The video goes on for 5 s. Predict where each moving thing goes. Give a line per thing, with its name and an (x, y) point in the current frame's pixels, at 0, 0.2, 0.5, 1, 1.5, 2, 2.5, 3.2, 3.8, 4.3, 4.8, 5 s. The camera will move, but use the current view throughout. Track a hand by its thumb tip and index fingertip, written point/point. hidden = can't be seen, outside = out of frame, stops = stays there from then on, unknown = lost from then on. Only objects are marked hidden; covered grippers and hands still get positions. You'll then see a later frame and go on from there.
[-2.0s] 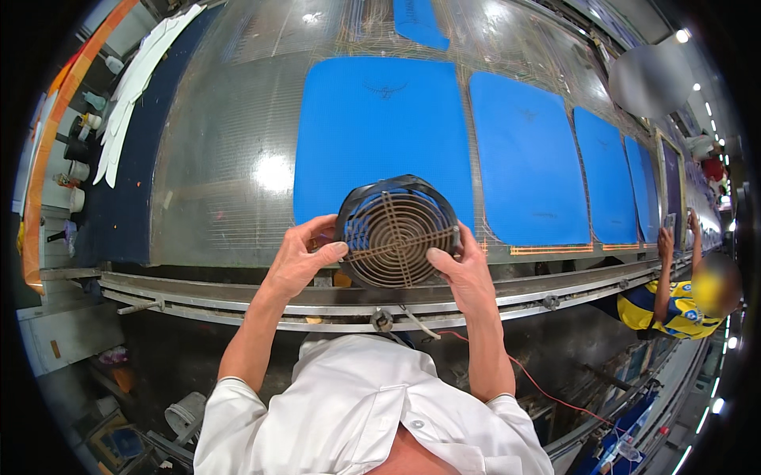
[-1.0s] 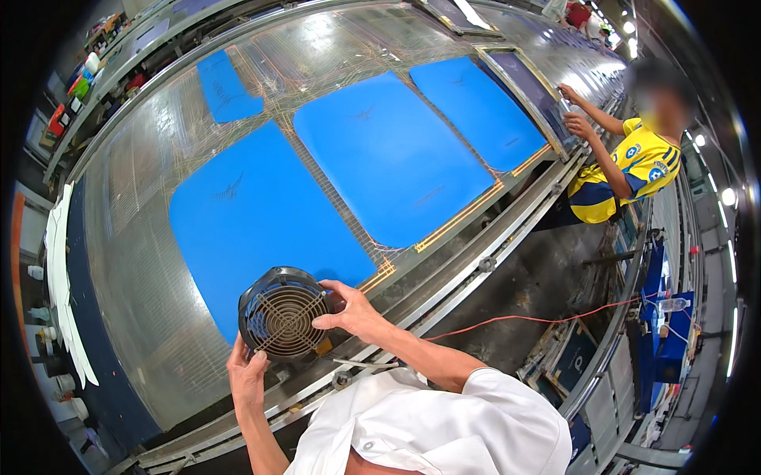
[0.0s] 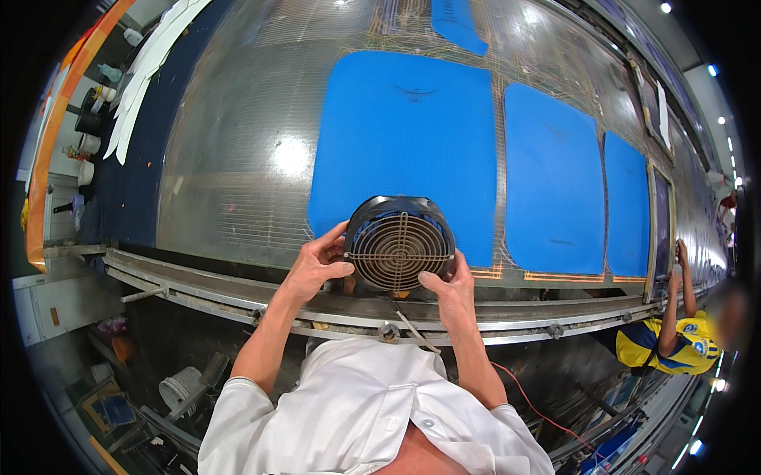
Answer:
round black fan with wire grille: (400, 246) (399, 247) (397, 249) (384, 241) (382, 239) (381, 237) (380, 236) (380, 232) (392, 234) (478, 408) outside outside
left hand: (354, 268)/(350, 221) (355, 268)/(352, 222) (349, 268)/(350, 221) (342, 264)/(343, 226) (338, 262)/(339, 225) (337, 259)/(340, 224) (336, 259)/(337, 220) (339, 254)/(340, 214) (342, 247)/(345, 211) (441, 414)/(473, 372) outside/(546, 470) outside/(564, 470)
right hand: (421, 274)/(440, 244) (418, 275)/(437, 246) (419, 276)/(441, 245) (408, 275)/(431, 242) (407, 274)/(428, 240) (404, 272)/(426, 238) (403, 271)/(425, 237) (403, 264)/(423, 230) (415, 274)/(439, 239) (467, 434)/(497, 412) outside outside

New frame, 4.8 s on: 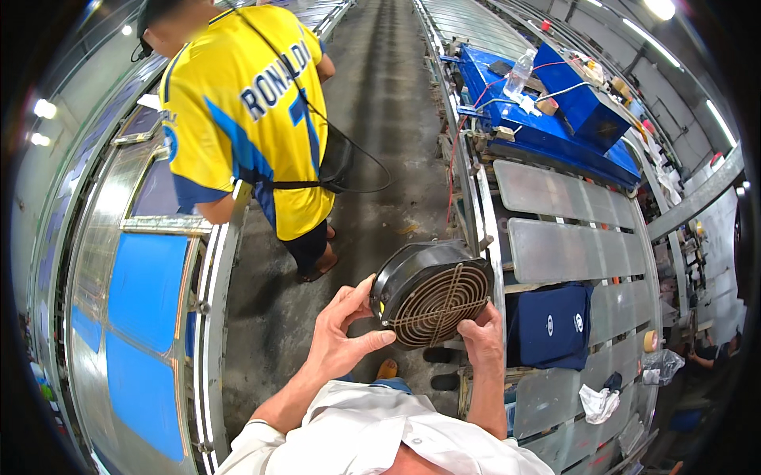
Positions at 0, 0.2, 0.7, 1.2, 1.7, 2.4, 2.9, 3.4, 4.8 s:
round black fan with wire grille: (433, 294) (449, 246) (468, 110) (447, 38) (427, 31) (347, 28) (286, 62) (251, 95) (253, 112)
left hand: (395, 337)/(375, 277) (412, 279)/(398, 221) (435, 122)/(424, 88) (428, 39)/(416, 29) (411, 34)/(397, 30) (343, 36)/(325, 36) (288, 70)/(270, 77) (255, 100)/(244, 114) (254, 119)/(248, 132)
right hand: (457, 324)/(462, 295) (471, 278)/(477, 253) (496, 136)/(499, 132) (470, 52)/(468, 52) (449, 38)/(446, 38) (364, 26)/(361, 27) (301, 57)/(293, 59) (260, 83)/(253, 90) (265, 102)/(261, 105)

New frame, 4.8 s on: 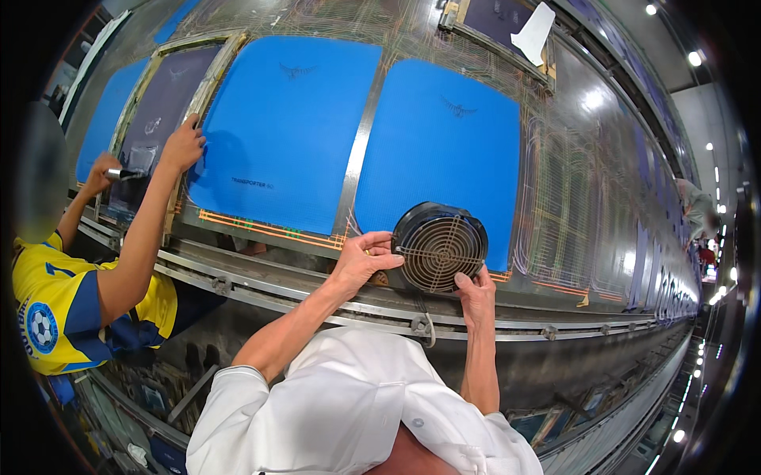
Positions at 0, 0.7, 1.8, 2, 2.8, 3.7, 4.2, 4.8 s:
round black fan with wire grille: (440, 248) (430, 253) (417, 244) (418, 243) (417, 245) (429, 251) (447, 248) (446, 246)
left hand: (401, 261)/(393, 237) (387, 262)/(382, 235) (373, 251)/(372, 231) (375, 251)/(372, 231) (375, 251)/(373, 232) (386, 259)/(382, 236) (406, 254)/(398, 232) (404, 253)/(400, 230)
right hand: (456, 275)/(465, 257) (446, 279)/(457, 255) (441, 272)/(453, 249) (440, 272)/(453, 250) (440, 272)/(451, 250) (448, 274)/(457, 255) (463, 274)/(471, 255) (462, 272)/(471, 254)

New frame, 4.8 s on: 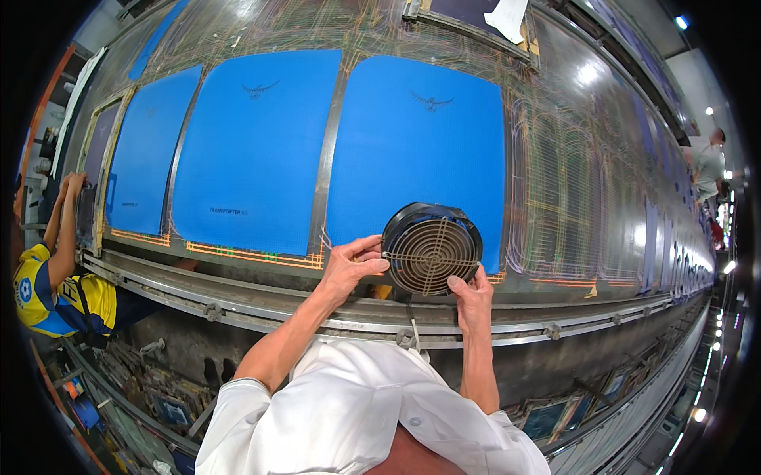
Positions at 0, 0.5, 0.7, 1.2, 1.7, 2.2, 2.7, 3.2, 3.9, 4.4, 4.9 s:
round black fan with wire grille: (432, 251) (426, 250) (423, 249) (420, 245) (421, 245) (433, 242) (343, 264) (228, 224) (222, 220) (236, 225) (224, 223)
left hand: (386, 263)/(382, 238) (381, 262)/(380, 235) (377, 263)/(378, 235) (375, 258)/(377, 234) (378, 256)/(380, 238) (384, 252)/(383, 230) (285, 276)/(294, 245) (188, 237)/(197, 218) (188, 229)/(200, 212) (196, 233)/(210, 214) (188, 234)/(200, 216)
right hand: (450, 278)/(461, 256) (446, 276)/(458, 253) (443, 276)/(458, 249) (441, 273)/(456, 245) (443, 273)/(455, 246) (448, 271)/(459, 249) (367, 300)/(389, 272) (236, 251)/(261, 227) (230, 245)/(264, 222) (241, 253)/(270, 229) (226, 251)/(266, 228)

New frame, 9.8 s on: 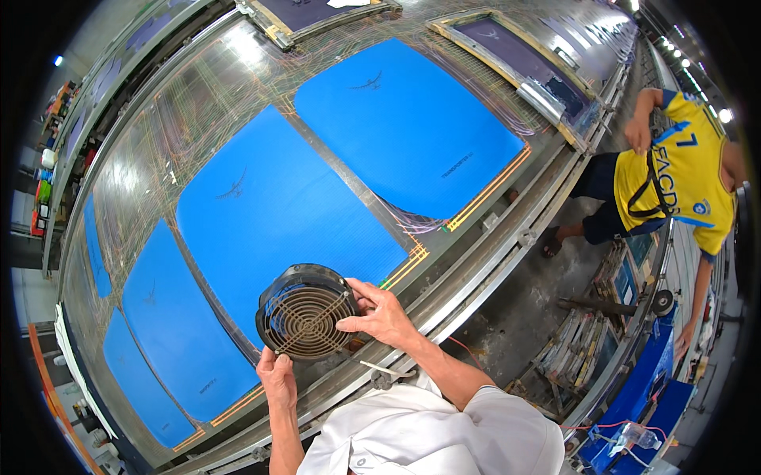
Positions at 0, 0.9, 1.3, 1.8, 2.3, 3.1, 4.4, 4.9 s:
round black fan with wire grille: (306, 312) (307, 313) (308, 314) (308, 313) (308, 313) (310, 309) (480, 167) (476, 168)
left hand: (285, 354)/(278, 333) (285, 355)/(278, 334) (286, 355)/(278, 334) (286, 355)/(277, 334) (286, 356)/(277, 335) (285, 352)/(279, 331) (468, 201)/(443, 190) (464, 202)/(440, 191)
right hand: (339, 327)/(340, 279) (338, 328)/(341, 279) (338, 328)/(341, 280) (339, 327)/(341, 280) (338, 328)/(340, 279) (341, 323)/(345, 277) (513, 172)/(501, 155) (505, 174)/(494, 157)

